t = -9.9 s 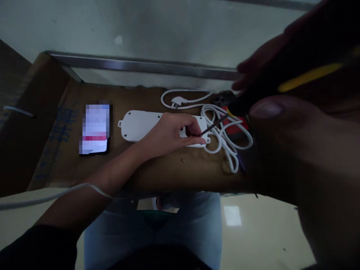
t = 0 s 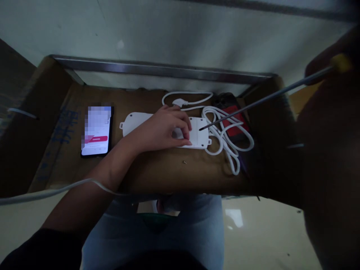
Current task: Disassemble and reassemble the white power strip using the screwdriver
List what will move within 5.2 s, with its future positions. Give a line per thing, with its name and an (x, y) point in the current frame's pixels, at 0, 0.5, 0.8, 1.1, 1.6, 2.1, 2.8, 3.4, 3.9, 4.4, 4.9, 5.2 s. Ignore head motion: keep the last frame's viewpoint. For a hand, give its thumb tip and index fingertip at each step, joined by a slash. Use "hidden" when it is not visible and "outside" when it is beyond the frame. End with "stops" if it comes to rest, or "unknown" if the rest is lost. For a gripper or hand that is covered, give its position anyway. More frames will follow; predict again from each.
black and yellow screwdriver: hidden hidden hidden (306, 57) (335, 28) (323, 28) (281, 39) (301, 24) (298, 31) (305, 23) (298, 21) (297, 22)
left hand: (193, 144)/(188, 143) (178, 163)/(174, 163) (181, 161)/(178, 159) (191, 139)/(190, 120) (195, 148)/(196, 118) (199, 136)/(205, 116) (217, 108)/(221, 108) (216, 109)/(218, 109) (223, 108)/(213, 110) (220, 109)/(222, 108) (219, 110)/(220, 109) (220, 107)/(213, 107)

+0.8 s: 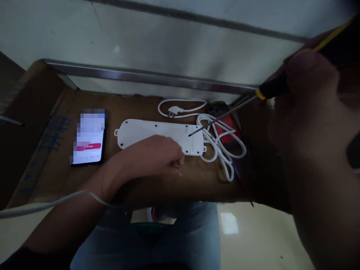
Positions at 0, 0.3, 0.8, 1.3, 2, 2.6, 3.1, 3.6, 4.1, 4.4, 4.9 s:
black and yellow screwdriver: hidden (289, 78) (311, 56) (302, 55) (267, 60) (284, 51) (282, 56) (287, 51) (281, 49) (280, 49) (282, 54)
left hand: (177, 168)/(174, 167) (187, 147)/(186, 128) (191, 155)/(192, 126) (195, 143)/(200, 123) (212, 118)/(215, 117) (210, 118)/(212, 117) (217, 117)/(207, 119) (215, 119)/(216, 117) (213, 119)/(214, 118) (214, 117)/(208, 116) (216, 117)/(214, 116)

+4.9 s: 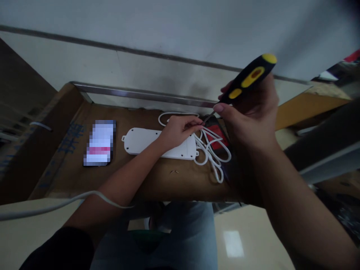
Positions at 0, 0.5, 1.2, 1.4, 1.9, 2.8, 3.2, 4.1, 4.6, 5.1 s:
black and yellow screwdriver: (235, 91) (234, 90) (237, 90) (240, 90) (238, 88) (237, 86) (240, 84) (239, 84) (236, 84) (232, 84)
left hand: (204, 127)/(203, 127) (200, 126)/(204, 125) (197, 130)/(198, 131) (199, 131)/(197, 130) (196, 131)/(196, 131) (186, 130)/(198, 128) (184, 129)/(197, 127) (186, 129)/(197, 129) (198, 126)/(204, 128) (200, 128)/(201, 129)
right hand: (210, 111)/(232, 86) (216, 106)/(224, 78) (212, 110)/(229, 72) (210, 107)/(226, 77) (212, 108)/(229, 75) (215, 105)/(225, 80) (217, 104)/(227, 79) (217, 103)/(228, 79) (209, 113)/(228, 88) (211, 108)/(223, 91)

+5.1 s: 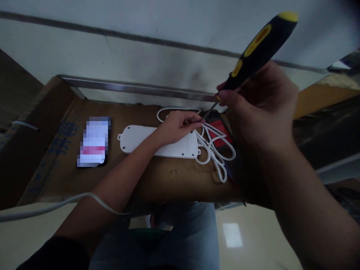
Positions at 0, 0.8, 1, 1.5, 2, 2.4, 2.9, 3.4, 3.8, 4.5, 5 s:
black and yellow screwdriver: (243, 70) (247, 69) (249, 72) (247, 71) (258, 77) (253, 86) (255, 83) (255, 85) (253, 83) (244, 81) (252, 82)
left hand: (203, 125)/(203, 125) (204, 126)/(199, 125) (203, 125)/(204, 124) (204, 125)/(199, 125) (190, 146)/(188, 134) (191, 146)/(188, 133) (191, 146)/(191, 133) stops
right hand: (216, 101)/(231, 80) (221, 97)/(237, 67) (226, 97)/(234, 71) (218, 98)/(244, 69) (233, 84)/(230, 84) (228, 90)/(226, 99) (234, 87)/(227, 97) (230, 90)/(226, 98) (223, 90)/(225, 99) (218, 103)/(226, 89) (237, 86)/(235, 81)

